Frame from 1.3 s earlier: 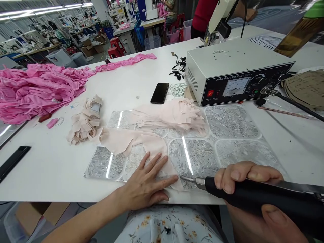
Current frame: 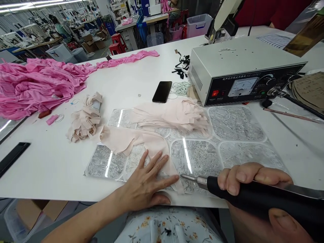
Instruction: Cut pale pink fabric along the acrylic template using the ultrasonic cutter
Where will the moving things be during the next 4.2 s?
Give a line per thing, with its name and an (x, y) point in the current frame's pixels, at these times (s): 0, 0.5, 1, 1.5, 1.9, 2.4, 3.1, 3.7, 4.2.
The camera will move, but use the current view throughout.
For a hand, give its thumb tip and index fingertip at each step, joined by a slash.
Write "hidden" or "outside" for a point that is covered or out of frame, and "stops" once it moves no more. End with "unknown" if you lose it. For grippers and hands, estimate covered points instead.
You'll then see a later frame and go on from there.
black handheld ultrasonic cutter: (259, 196) (247, 187) (249, 187) (249, 187) (250, 187) (252, 188) (253, 187) (252, 185) (254, 188)
left hand: (168, 200)/(180, 177) (169, 202)/(179, 175) (169, 201)/(178, 176) (169, 203)/(180, 178) (167, 207)/(181, 180) (169, 194)/(178, 175) (173, 181)/(174, 166) (178, 168)/(171, 166) (178, 167)/(171, 166)
right hand: (280, 206)/(266, 187) (257, 187)/(251, 175) (262, 190)/(255, 175) (262, 190)/(255, 176) (262, 188)/(255, 174) (264, 189)/(256, 175) (268, 191)/(259, 176) (270, 191)/(261, 179) (272, 193)/(265, 182)

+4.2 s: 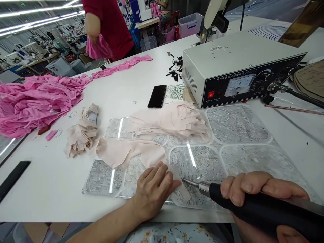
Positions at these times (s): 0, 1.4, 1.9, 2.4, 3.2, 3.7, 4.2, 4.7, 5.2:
black handheld ultrasonic cutter: (263, 211) (260, 207) (255, 204) (249, 200) (228, 185) (230, 186) (232, 185) stops
left hand: (178, 180)/(171, 179) (177, 178)/(174, 175) (177, 180)/(174, 175) (176, 180)/(174, 175) (175, 181)/(173, 175) (176, 181)/(173, 175) (178, 184)/(175, 174) (179, 190)/(177, 176) (179, 202)/(179, 181)
right hand: (286, 219)/(276, 203) (285, 216)/(270, 196) unknown

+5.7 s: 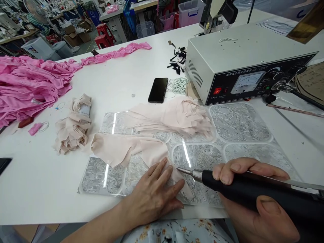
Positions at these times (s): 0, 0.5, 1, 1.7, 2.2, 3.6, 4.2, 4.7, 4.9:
black handheld ultrasonic cutter: (251, 190) (258, 189) (254, 189) (246, 193) (245, 195) (228, 188) (224, 183) (222, 180) (233, 186)
left hand: (183, 206)/(184, 180) (182, 206)/(183, 181) (182, 209)/(183, 181) (185, 212)/(184, 181) (185, 213)/(183, 182) (186, 217)/(181, 181) (186, 219)/(182, 181) (184, 215)/(182, 182) (184, 214)/(181, 182)
right hand: (262, 190)/(260, 176) (269, 190)/(264, 174) (269, 193)/(264, 176) (265, 200)/(256, 183) (251, 191)/(250, 189) (235, 189)/(237, 179) (231, 186)/(230, 174) (220, 180)/(222, 171) (239, 187)/(235, 174)

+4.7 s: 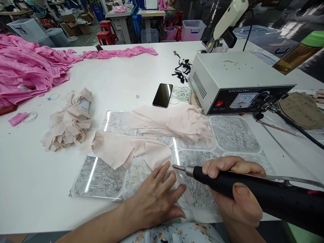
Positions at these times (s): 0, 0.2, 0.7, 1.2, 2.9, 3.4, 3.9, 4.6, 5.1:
black handheld ultrasonic cutter: (237, 184) (247, 189) (255, 195) (250, 191) hidden (282, 211) (281, 212) (285, 212) (274, 196)
pale pink fabric piece: (171, 169) (171, 168) (171, 168) (171, 168) (167, 163) (181, 183) (158, 185) (166, 186) (168, 183)
left hand: (187, 220)/(185, 187) (186, 219)/(184, 186) (186, 217)/(185, 186) (186, 218)/(184, 186) (163, 156)/(159, 161) (176, 158)/(167, 165) (155, 172)/(155, 160) (174, 174)/(179, 163) (169, 163)/(174, 160)
right hand: (235, 183)/(237, 175) (253, 190)/(248, 178) (261, 197)/(254, 184) (256, 193)/(252, 182) unknown

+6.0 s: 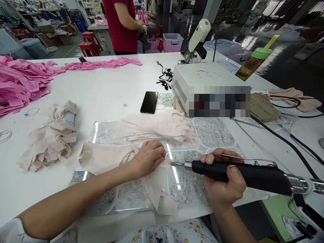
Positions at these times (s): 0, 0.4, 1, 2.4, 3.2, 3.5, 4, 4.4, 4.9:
black handheld ultrasonic cutter: (232, 173) (229, 170) (228, 172) (232, 173) (228, 171) (228, 172) (227, 172) (225, 171) (224, 169)
left hand: (162, 156)/(162, 159) (165, 165)/(171, 164) (165, 165)/(170, 166) (164, 169)/(167, 168) stops
right hand: (229, 166)/(227, 156) (228, 165)/(227, 155) (229, 167)/(228, 157) (236, 172)/(234, 159) (231, 169)/(230, 158) (231, 170)/(230, 159) (231, 171)/(228, 160) (226, 168)/(226, 162) (227, 168)/(226, 162)

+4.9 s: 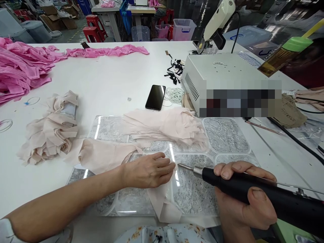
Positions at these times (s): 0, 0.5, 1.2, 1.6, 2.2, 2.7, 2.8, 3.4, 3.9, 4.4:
black handheld ultrasonic cutter: (246, 188) (246, 188) (238, 182) (238, 183) (257, 199) (259, 207) stops
pale pink fabric piece: (159, 192) (160, 192) (160, 192) (160, 192) (164, 184) (164, 185) (163, 185) stops
left hand: (169, 172)/(171, 172) (169, 173)/(172, 172) (167, 173)/(172, 173) (167, 173)/(172, 172) (172, 206)/(178, 198) (169, 200)/(179, 193) (170, 200)/(179, 194) (168, 197)/(179, 188) (166, 192)/(176, 183) (167, 190)/(174, 182)
right hand: (251, 188)/(249, 179) (248, 185)/(248, 178) (239, 181)/(239, 174) (238, 180)/(239, 174) (264, 197)/(257, 184) (267, 207)/(258, 190) (268, 208)/(258, 191) (266, 208)/(257, 193) (269, 208)/(260, 193) (266, 209)/(260, 197)

